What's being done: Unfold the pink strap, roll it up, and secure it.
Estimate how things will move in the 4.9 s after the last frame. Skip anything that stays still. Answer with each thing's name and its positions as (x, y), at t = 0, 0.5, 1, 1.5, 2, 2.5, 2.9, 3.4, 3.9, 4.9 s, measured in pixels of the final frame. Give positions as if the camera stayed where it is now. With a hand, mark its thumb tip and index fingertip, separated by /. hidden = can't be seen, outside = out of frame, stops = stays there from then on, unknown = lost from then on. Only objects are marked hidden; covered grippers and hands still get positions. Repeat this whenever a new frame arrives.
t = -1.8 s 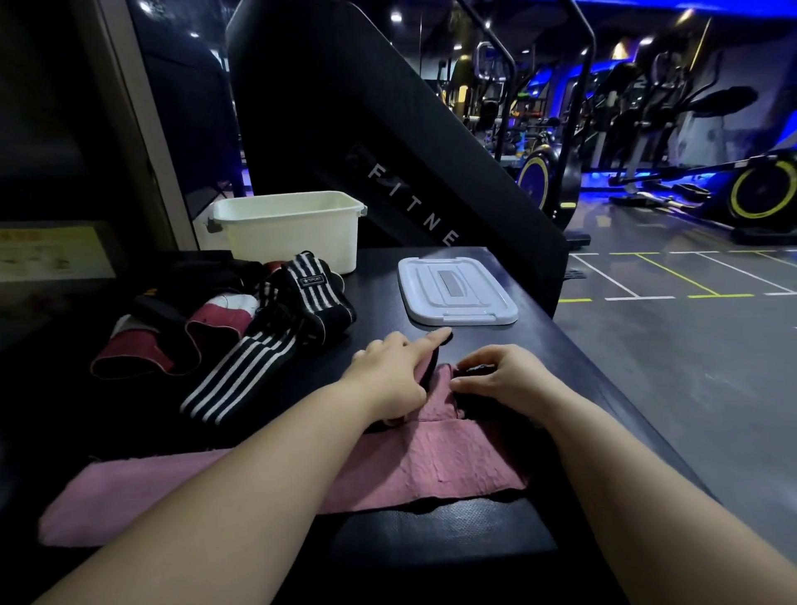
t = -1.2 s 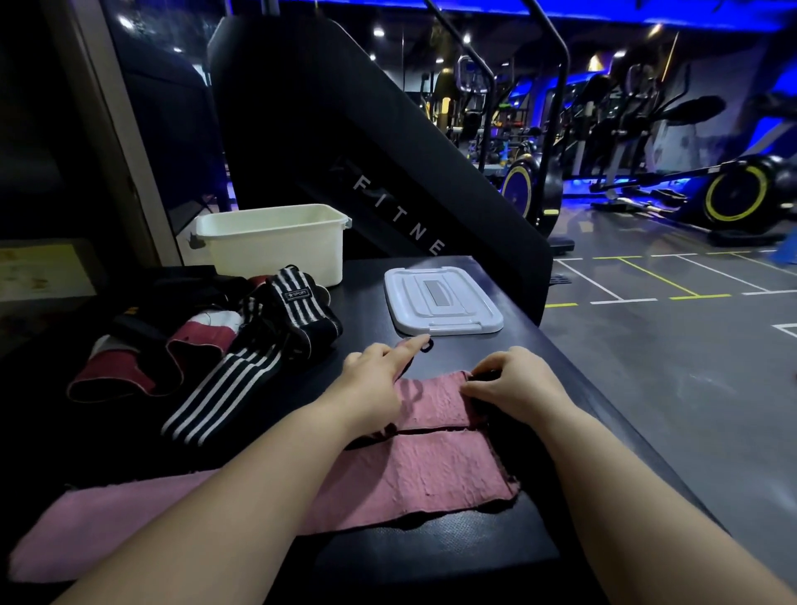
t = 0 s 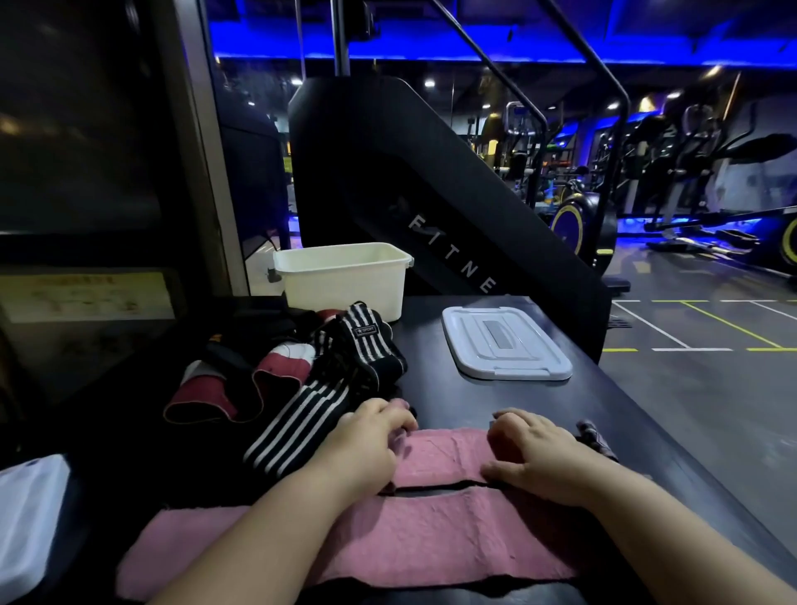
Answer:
pink wrist strap: (448, 457) (426, 459) (411, 460) (399, 459) (446, 443) (317, 470) (313, 469) (313, 471) (336, 466) (397, 458)
left hand: (398, 437)/(418, 425) (398, 454)/(409, 438) (360, 452)/(374, 438) (338, 455)/(339, 438) (333, 462)/(338, 424) (280, 467)/(288, 424) (260, 457)/(257, 428) (233, 465)/(265, 456) (328, 453)/(328, 427) (341, 423)/(329, 430)
right hand: (473, 469)/(486, 436) (443, 454)/(432, 419) (432, 462)/(432, 422) (435, 463)/(431, 421) (342, 475)/(339, 435) (324, 502)/(324, 446) (321, 501)/(320, 445) (327, 500)/(324, 444) (343, 480)/(339, 435) (484, 424)/(512, 427)

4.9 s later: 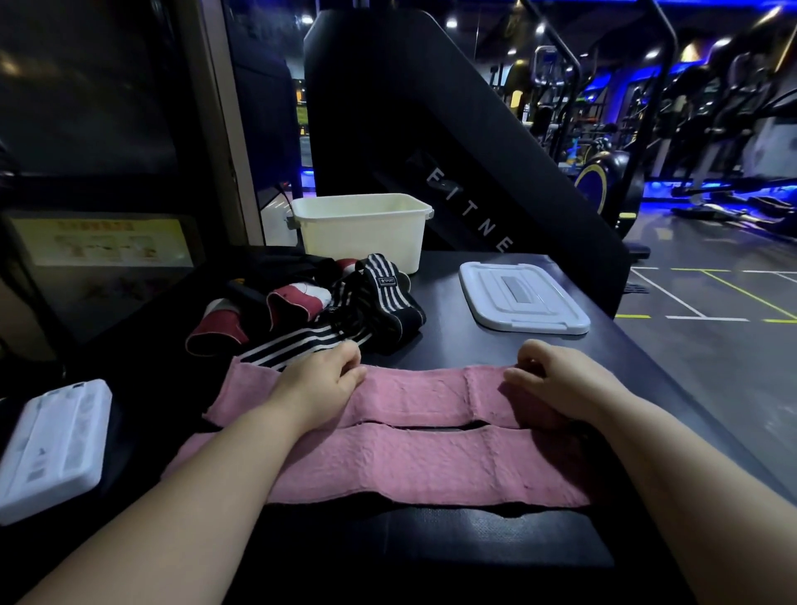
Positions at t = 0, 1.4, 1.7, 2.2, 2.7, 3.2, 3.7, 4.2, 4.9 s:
pink wrist strap: (417, 397) (419, 464) (414, 460) (410, 429) (393, 420) (412, 420) (418, 418) stops
left hand: (364, 362)/(353, 368) (372, 422)/(358, 427) (368, 420)/(353, 433) (381, 385)/(387, 379) (532, 443)/(510, 401) (580, 469)/(541, 407) (574, 460)/(557, 396) (583, 457)/(563, 390) (580, 458)/(549, 381)
right hand: (502, 369)/(530, 373) (515, 433)/(533, 427) (513, 424)/(548, 421) (498, 404)/(515, 400) (562, 397)/(556, 385) (603, 412)/(626, 421) (626, 420)/(644, 401) (596, 424)/(628, 424) (615, 410)/(638, 406)

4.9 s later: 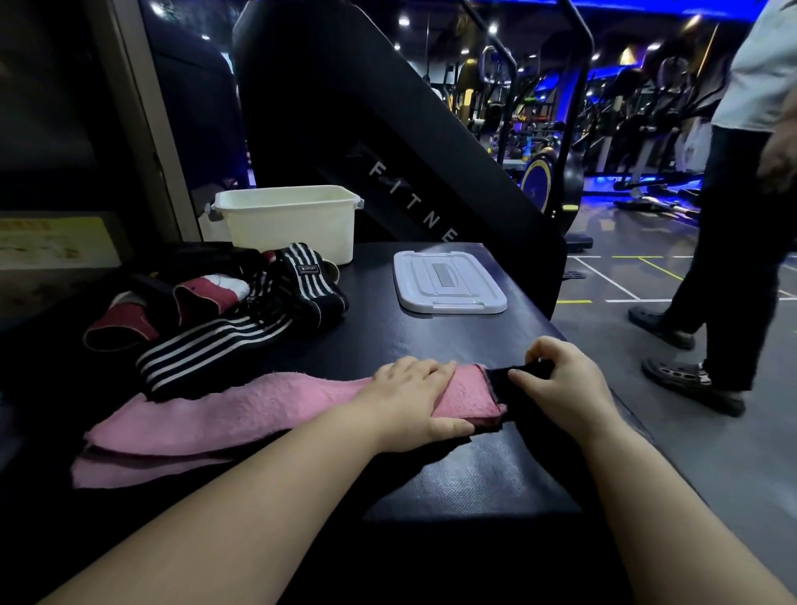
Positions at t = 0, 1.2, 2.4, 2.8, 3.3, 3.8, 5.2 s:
pink wrist strap: (326, 394) (307, 393) (274, 409) (382, 408) (378, 411) (336, 421) (302, 427)
pink wrist strap: (156, 468) (156, 468) (156, 468) (156, 468) (156, 468) (350, 446) hidden
left hand: (471, 421)/(452, 354) (431, 406)/(396, 373) (395, 392)/(358, 380) (374, 393)/(361, 378) (362, 407)/(351, 373) (324, 458)/(317, 373) (288, 463)/(277, 386)
right hand: (509, 376)/(527, 371) (444, 381)/(449, 365) (398, 383)/(410, 372) (406, 386)/(424, 372) (429, 383)/(423, 361) (363, 446)/(367, 380) (312, 439)/(324, 390)

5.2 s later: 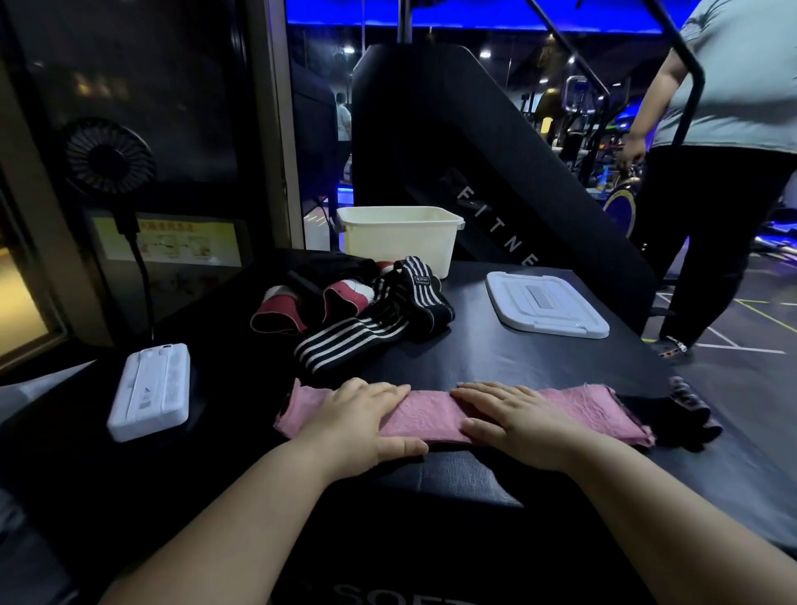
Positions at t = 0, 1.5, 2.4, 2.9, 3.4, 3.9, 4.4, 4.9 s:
pink wrist strap: (436, 415) (458, 423) (545, 425) (535, 418) (501, 398) (499, 391) (494, 380) (492, 375)
left hand: (427, 443)/(408, 378) (445, 432)/(449, 394) (518, 385)/(507, 363) (498, 366)/(492, 363) (483, 345)/(471, 346) (481, 342)/(477, 329) (484, 346)/(479, 330) (488, 373)/(480, 349)
right hand: (458, 423)/(448, 387) (454, 425)/(492, 412) (528, 373)/(553, 387) (522, 364)/(538, 378) (498, 336)/(508, 346) (498, 342)/(514, 355) (492, 330)/(499, 343) (498, 385)/(509, 371)

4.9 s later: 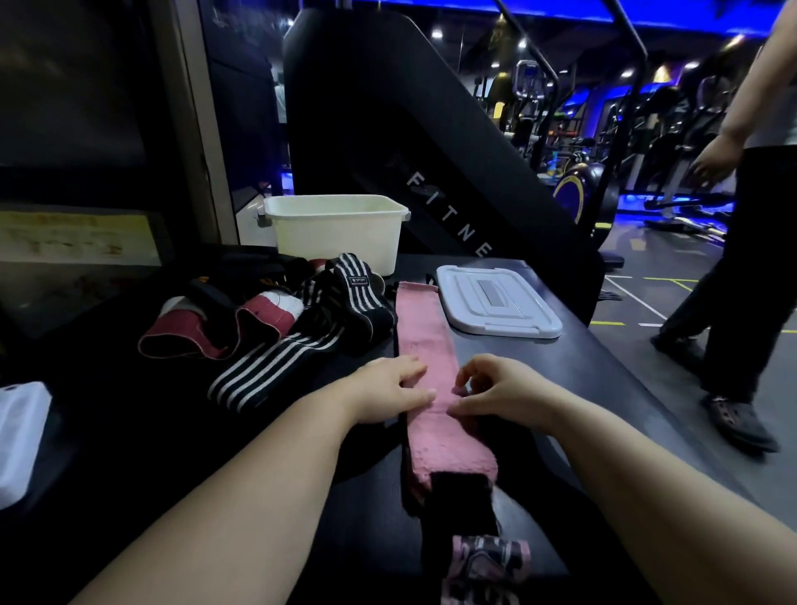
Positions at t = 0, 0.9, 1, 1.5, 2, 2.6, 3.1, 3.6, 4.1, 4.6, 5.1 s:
pink wrist strap: (437, 393) (442, 421) (443, 426) (445, 439) (448, 446) (448, 446) (445, 432) (446, 428) (450, 438) stops
pink wrist strap: (479, 595) (474, 591) (475, 590) outside outside outside hidden hidden hidden hidden hidden
left hand: (432, 392)/(424, 361) (429, 467)/(446, 466) (429, 475)/(449, 477) (411, 519)/(464, 535) (483, 561)/(470, 564) (479, 535)/(470, 524) (464, 497)/(479, 508) (484, 519)/(491, 508) (486, 557)/(475, 542) (478, 538)/(458, 503) (476, 566)/(460, 533)
right hand: (443, 408)/(456, 388) (472, 506)/(480, 505) (478, 523)/(480, 516) (498, 575)/(476, 554) (496, 582)/(475, 545) outside (483, 547)/(511, 530) (505, 597)/(495, 504) (493, 599)/(493, 567) (486, 604)/(486, 520) (487, 574)/(487, 509)

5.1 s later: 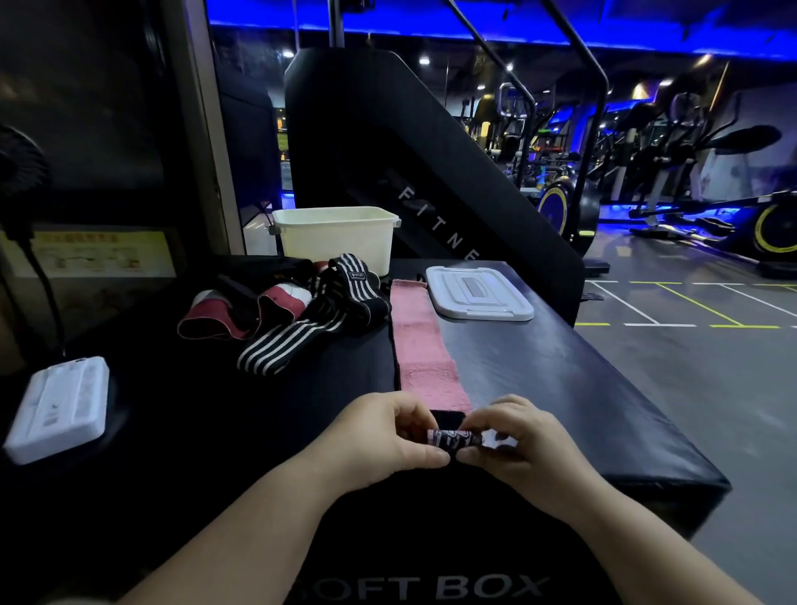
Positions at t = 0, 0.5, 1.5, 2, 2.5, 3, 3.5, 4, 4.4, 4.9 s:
left hand: (449, 458)/(438, 438) (444, 429)/(421, 448) (444, 437)/(433, 417) (436, 409)/(424, 418) (430, 389)/(417, 387) (432, 423)/(435, 386) (426, 414)/(416, 385) (428, 431)/(430, 382) (427, 421)/(427, 378) (425, 416)/(428, 378)
right hand: (455, 456)/(456, 418) (458, 459)/(453, 417) (450, 456)/(436, 408) (448, 425)/(441, 382) (434, 432)/(434, 401) (436, 416)/(435, 387) (445, 428)/(430, 386) (450, 380)/(455, 377) (433, 366)/(457, 376) (436, 375)/(427, 363)

